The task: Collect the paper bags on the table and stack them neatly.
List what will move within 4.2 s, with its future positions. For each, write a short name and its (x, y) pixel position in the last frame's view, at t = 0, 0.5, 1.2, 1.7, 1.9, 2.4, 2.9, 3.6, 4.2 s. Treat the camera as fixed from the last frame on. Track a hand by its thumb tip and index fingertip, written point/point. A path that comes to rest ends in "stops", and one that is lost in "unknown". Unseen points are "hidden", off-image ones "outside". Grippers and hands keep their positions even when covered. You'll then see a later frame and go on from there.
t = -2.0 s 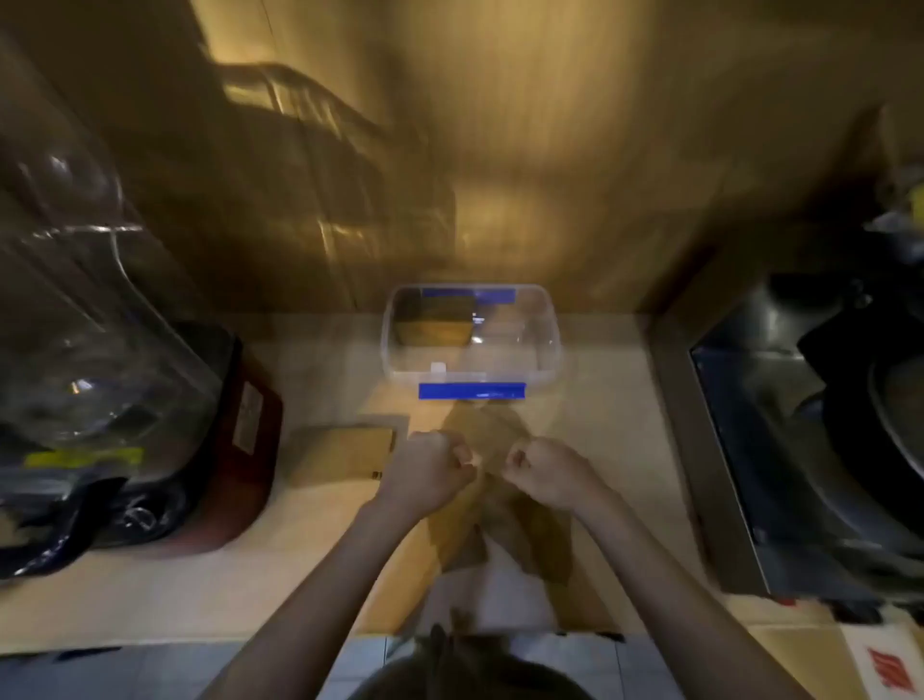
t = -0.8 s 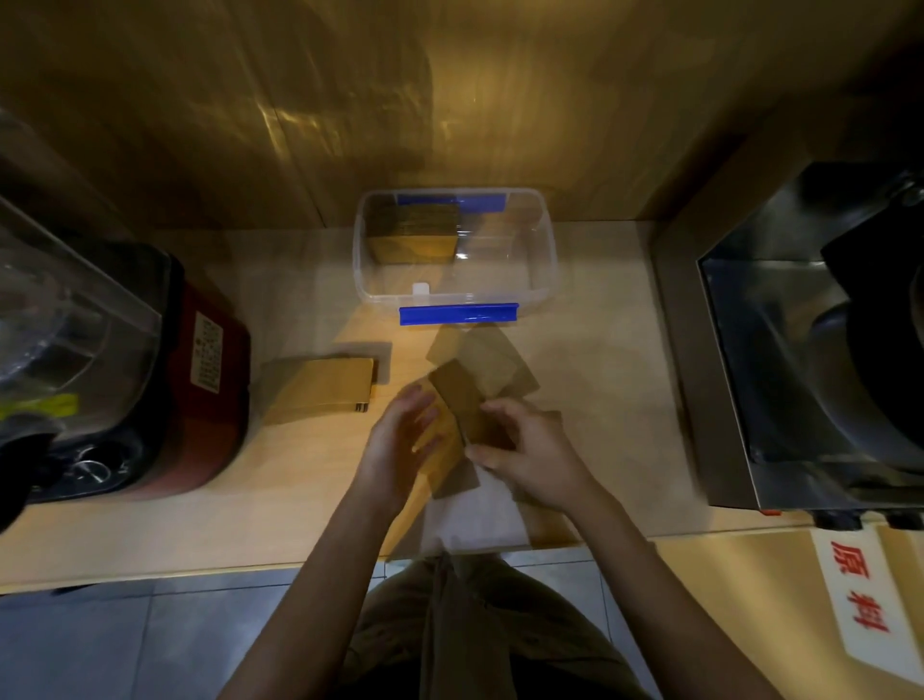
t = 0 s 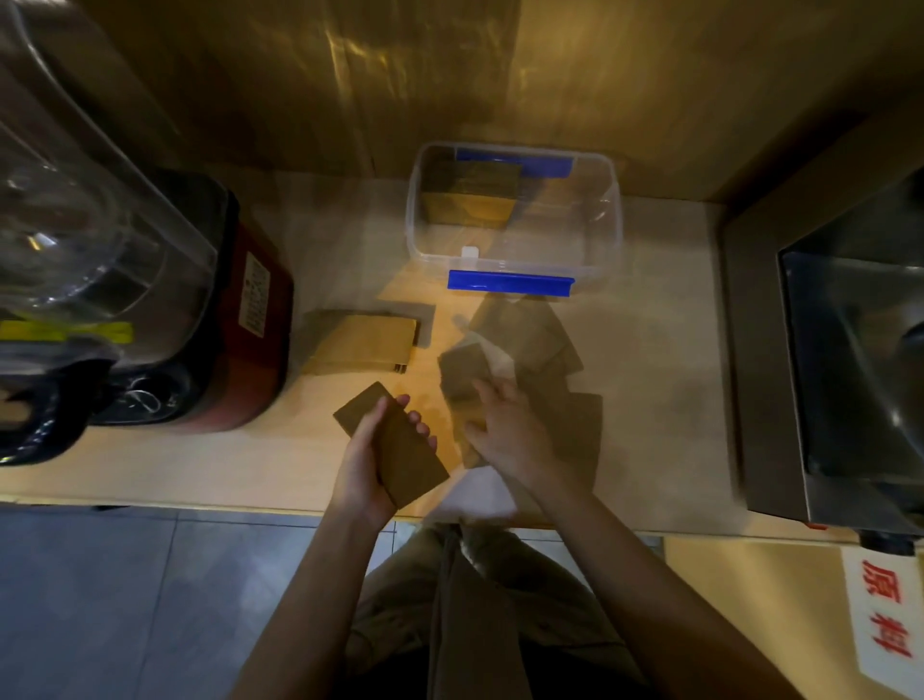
brown paper bag bundle: (393, 443) (384, 461) (402, 463) (435, 421) (442, 419) (448, 438) (458, 440) (471, 449) (500, 426)
flat brown paper bag: (465, 381) (471, 385) (473, 405) hidden hidden hidden hidden hidden hidden
flat brown paper bag: (544, 338) (544, 338) (544, 338) (544, 338) (544, 338) (540, 332) (550, 358) (545, 392) hidden
left hand: (393, 399)/(416, 398) (391, 423)/(413, 419) (413, 426)/(436, 425) (454, 404)/(480, 410) (472, 401)/(488, 405) (467, 407)/(475, 410) (480, 412)/(484, 414) (493, 423)/(505, 426) (518, 406)/(541, 410)
right hand: (462, 419)/(470, 381) (457, 418)/(481, 379) (456, 450)/(488, 413) (425, 468)/(449, 411) (440, 463)/(456, 413) (518, 363)/(529, 325) (539, 394)/(565, 371) (524, 425)/(565, 405) (490, 475)/(514, 421)

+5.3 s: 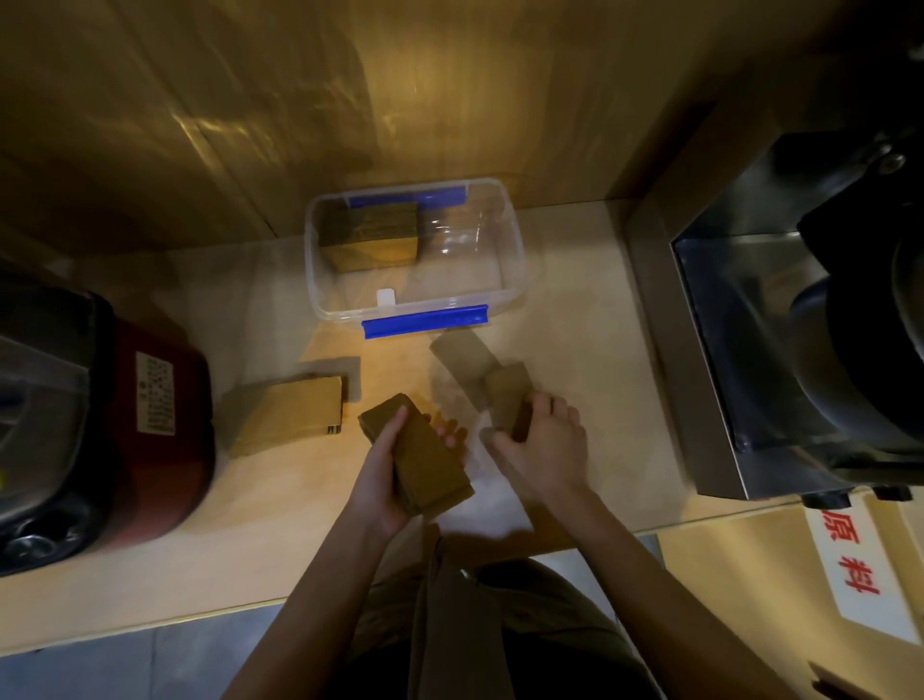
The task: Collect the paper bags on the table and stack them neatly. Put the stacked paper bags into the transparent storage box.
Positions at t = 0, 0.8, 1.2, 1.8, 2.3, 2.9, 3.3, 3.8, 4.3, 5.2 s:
brown paper bag bundle: (417, 455) (397, 434) (392, 443) (397, 460) (432, 455) (442, 446) (438, 440) (426, 450) (304, 419) (278, 417)
flat brown paper bag: (465, 362) (458, 356) (448, 374) hidden hidden hidden hidden hidden hidden hidden
left hand: (411, 416)/(440, 418) (384, 397)/(413, 400) (373, 404)/(413, 405) (406, 441)/(420, 430) (412, 459)/(399, 419) (414, 467)/(394, 427) (407, 456)/(376, 420) (388, 465)/(377, 437) (256, 443)/(252, 438) (249, 426)/(209, 430)
right hand: (490, 430)/(529, 400) (458, 394)/(480, 363) (444, 412)/(471, 373) (426, 451)/(426, 439) (453, 489)/(454, 451) (472, 460)/(472, 427) (477, 448)/(480, 409) (468, 455)/(464, 425) (348, 408)/(346, 394) (300, 394)/(313, 385)

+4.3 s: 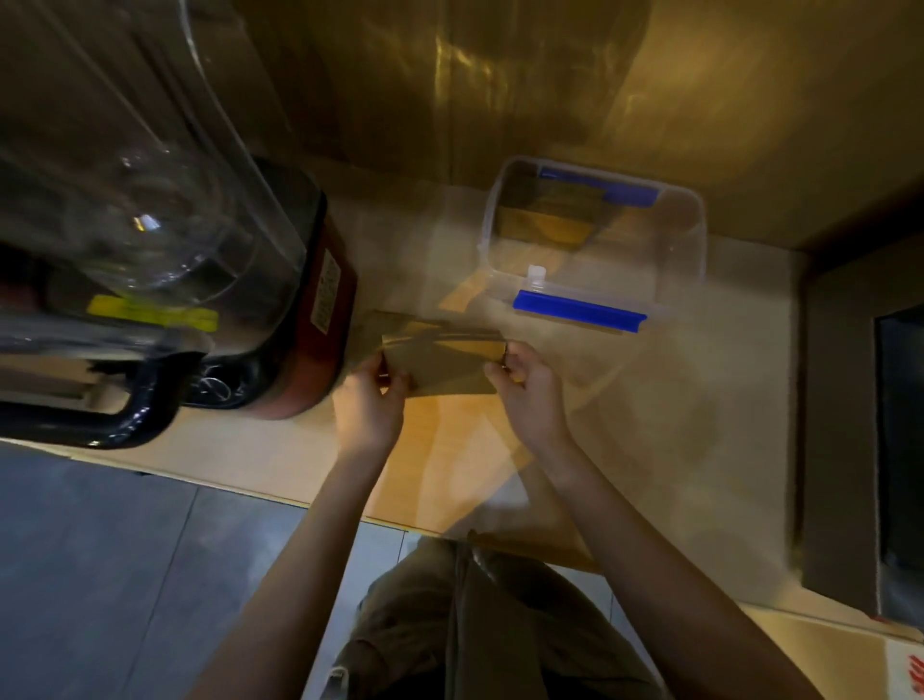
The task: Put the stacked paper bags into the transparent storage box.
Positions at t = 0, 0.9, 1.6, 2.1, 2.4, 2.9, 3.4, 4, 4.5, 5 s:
brown paper bag bundle: (443, 362) (410, 352) (464, 384) (541, 409) (543, 406) (535, 413) (535, 407) (557, 335) (563, 239) (554, 249)
left hand: (397, 369)/(391, 363) (384, 351)/(344, 341) (446, 409)/(419, 370) (525, 434)/(496, 357) (527, 426)/(503, 370) (516, 433)/(488, 359) (508, 425)/(485, 358) (512, 351)/(514, 308) (519, 248)/(531, 200) (513, 235)/(516, 217)
right hand: (487, 367)/(487, 354) (439, 338)/(450, 334) (495, 399)/(503, 372) (556, 439)/(593, 394) (558, 444)/(601, 391) (554, 439)/(581, 392) (562, 439)/(594, 387) (596, 360)/(602, 316) (597, 267)/(609, 226) (574, 268)/(583, 238)

